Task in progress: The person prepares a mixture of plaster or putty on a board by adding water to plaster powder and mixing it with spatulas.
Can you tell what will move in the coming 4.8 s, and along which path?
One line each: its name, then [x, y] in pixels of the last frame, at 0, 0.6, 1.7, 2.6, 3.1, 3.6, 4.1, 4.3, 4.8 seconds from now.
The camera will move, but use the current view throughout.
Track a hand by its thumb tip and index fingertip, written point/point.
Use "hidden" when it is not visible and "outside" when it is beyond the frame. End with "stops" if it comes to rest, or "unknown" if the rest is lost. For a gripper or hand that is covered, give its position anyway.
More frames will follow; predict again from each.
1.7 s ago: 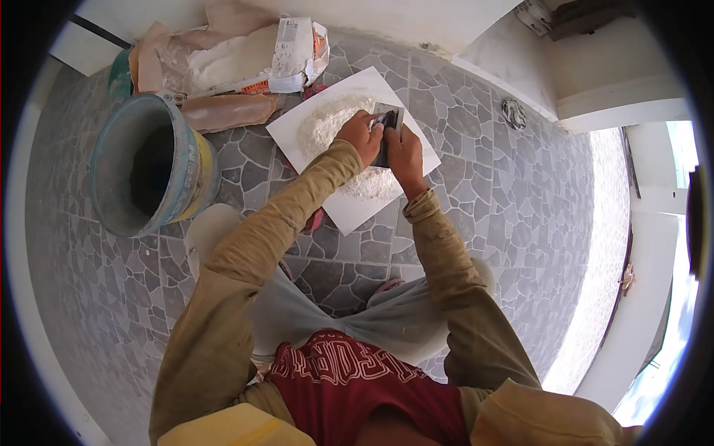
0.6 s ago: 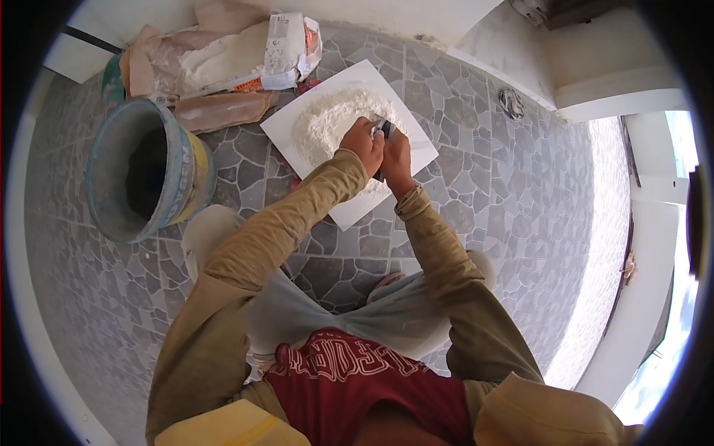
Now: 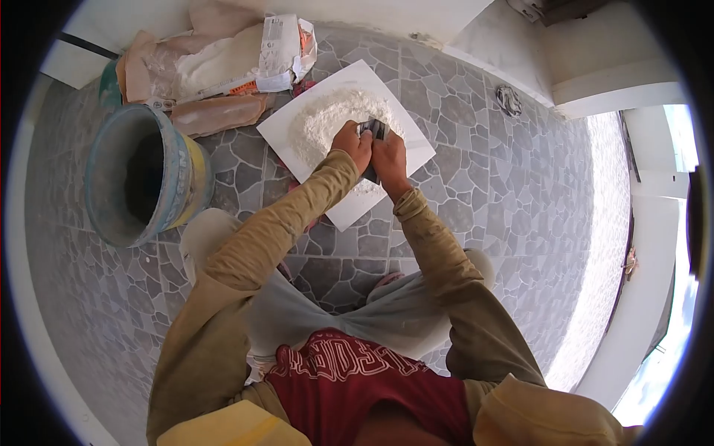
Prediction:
metal putty scraper: [366, 130] [373, 109] [373, 123] [362, 120] [357, 123] [351, 123] [352, 117] [347, 120] [356, 119]
metal putty scraper: [376, 143] [382, 123] [386, 127] [374, 137] [366, 152] [364, 147] [362, 146] [361, 144] [366, 139]
left hand: [369, 130]/[360, 127] [378, 140]/[381, 125] [383, 150]/[382, 138] [360, 118]/[351, 112] [362, 117]/[349, 101] [358, 116]/[342, 94] [360, 118]/[347, 100] [360, 116]/[344, 98] [358, 126]/[348, 111]
right hand: [376, 142]/[371, 136] [388, 115]/[373, 127] [396, 122]/[383, 128] [391, 118]/[376, 118] [390, 117]/[376, 122] [384, 118]/[378, 128] [379, 121]/[374, 129] [380, 118]/[370, 127] [376, 121]/[363, 124]

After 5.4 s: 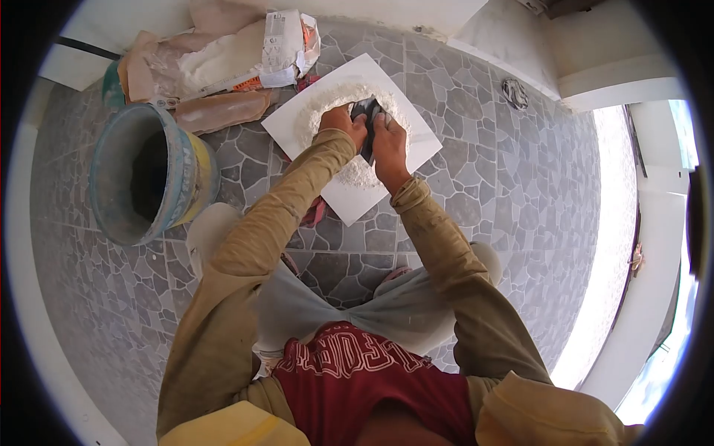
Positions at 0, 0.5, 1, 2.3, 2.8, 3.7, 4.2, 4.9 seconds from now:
metal putty scraper: [360, 111] [338, 113] [301, 54] [289, 55] [287, 206] stops
metal putty scraper: [371, 132] [416, 107] [471, 88] [492, 84] [450, 118] [491, 148] [476, 126] [466, 135]
small blue plastic scoop: hidden hidden hidden hidden [158, 187] [123, 171] [101, 161] [354, 119]
left hand: [365, 119]/[355, 105] [341, 98]/[328, 90] [269, 29]/[283, 32] [287, 24]/[292, 22] [265, 205]/[263, 180] [165, 180]/[164, 175] [86, 155]/[105, 137] [372, 124]/[371, 118]
right hand: [380, 116]/[368, 121] [429, 95]/[418, 99] [483, 78]/[472, 75] [498, 89]/[496, 86] [458, 114]/[454, 118] [500, 142]/[499, 148] [484, 138]/[482, 123] [474, 147]/[473, 126]

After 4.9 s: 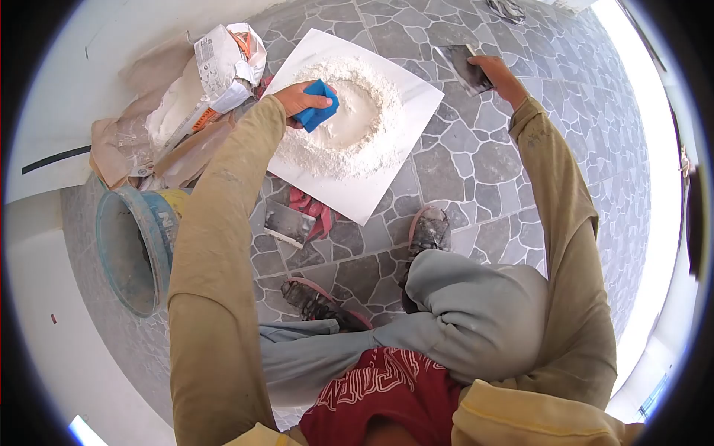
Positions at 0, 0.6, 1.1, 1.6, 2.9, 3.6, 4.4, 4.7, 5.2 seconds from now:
metal putty scraper: [464, 69] [460, 75] [445, 99] [396, 87] [372, 61] [367, 54] [318, 58] [372, 46] [354, 62]
small blue plastic scoop: [316, 105] [336, 98] [153, 106] [102, 210] [113, 203] stops
left hand: [332, 102]/[334, 94] [345, 98]/[333, 99] [168, 102]/[159, 77] [102, 196]/[93, 195] [118, 190]/[119, 195] [123, 191]/[125, 195] [126, 190]/[119, 201] [135, 191]/[123, 193] [135, 198]/[123, 194]
right hand: [480, 81]/[466, 55] [470, 70]/[463, 62] [448, 96]/[449, 91] [399, 82]/[399, 75] [375, 54]/[374, 45] [368, 48]/[369, 40] [323, 53]/[312, 48] [371, 41]/[372, 32] [355, 55]/[352, 47]

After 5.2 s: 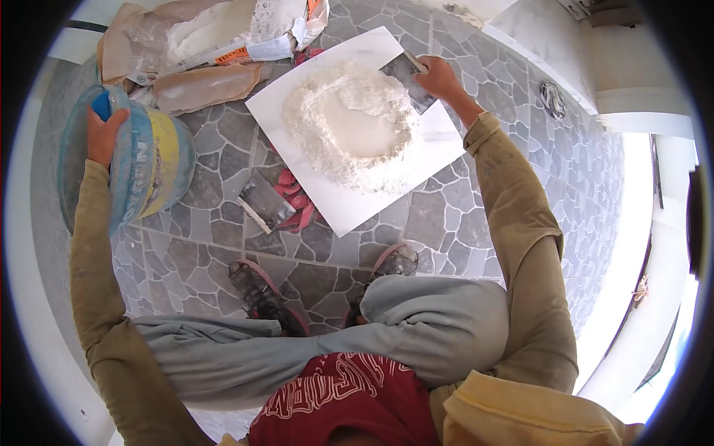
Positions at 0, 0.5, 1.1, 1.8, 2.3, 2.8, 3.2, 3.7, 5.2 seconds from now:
metal putty scraper: [409, 81] [392, 43] [341, 61] [332, 58] [321, 45] [306, 74] [363, 57] [348, 61] [277, 77]
right hand: [416, 77]/[416, 67] [396, 34]/[395, 21] [344, 55]/[332, 43] [340, 45]/[332, 32] [320, 40]/[309, 30] [310, 62]/[293, 57] [370, 47]/[363, 34] [355, 54]/[346, 42] [273, 67]/[261, 60]

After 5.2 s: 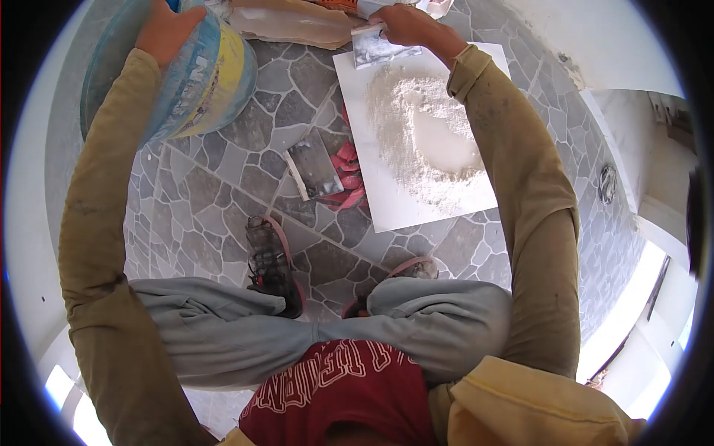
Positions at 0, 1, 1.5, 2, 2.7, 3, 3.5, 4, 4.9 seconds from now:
metal putty scraper: [382, 46] [386, 64] [368, 110] [475, 82] [461, 231] [456, 231] [477, 200] [438, 209] [493, 218]
small blue plastic scoop: [173, 6] outside outside outside outside stops
left hand: [201, 8]/outside [201, 6]/outside [200, 6]/outside [201, 4]/outside [193, 3]/[191, 6] [193, 6]/[188, 9] [198, 6]/[194, 8] [196, 11]/[189, 11] [197, 6]/[193, 5]
right hand: [383, 34]/[372, 20] [403, 47]/[385, 35] [375, 94]/[359, 96] [494, 100]/[485, 72] [467, 236]/[465, 231] [461, 234]/[458, 231] [485, 206]/[481, 198] [442, 216]/[438, 219] [502, 223]/[501, 217]

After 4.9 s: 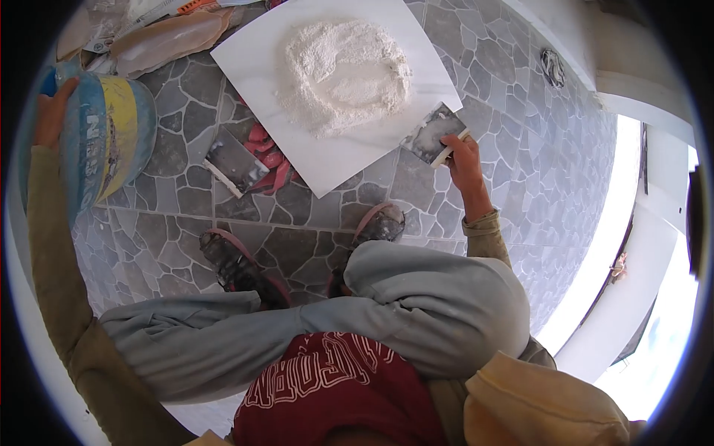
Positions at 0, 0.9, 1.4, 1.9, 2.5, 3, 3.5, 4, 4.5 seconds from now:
metal putty scraper: [435, 135] [439, 98] [438, 108] [422, 91] [334, 171] [343, 125] [347, 140] [370, 156] [405, 127]
right hand: [446, 135]/[443, 131] [448, 95]/[442, 94] [446, 106]/[442, 105] [430, 94]/[430, 92] [337, 174]/[331, 173] [352, 131]/[339, 137] [352, 142]/[345, 145] [378, 162]/[372, 166] [410, 130]/[406, 127]

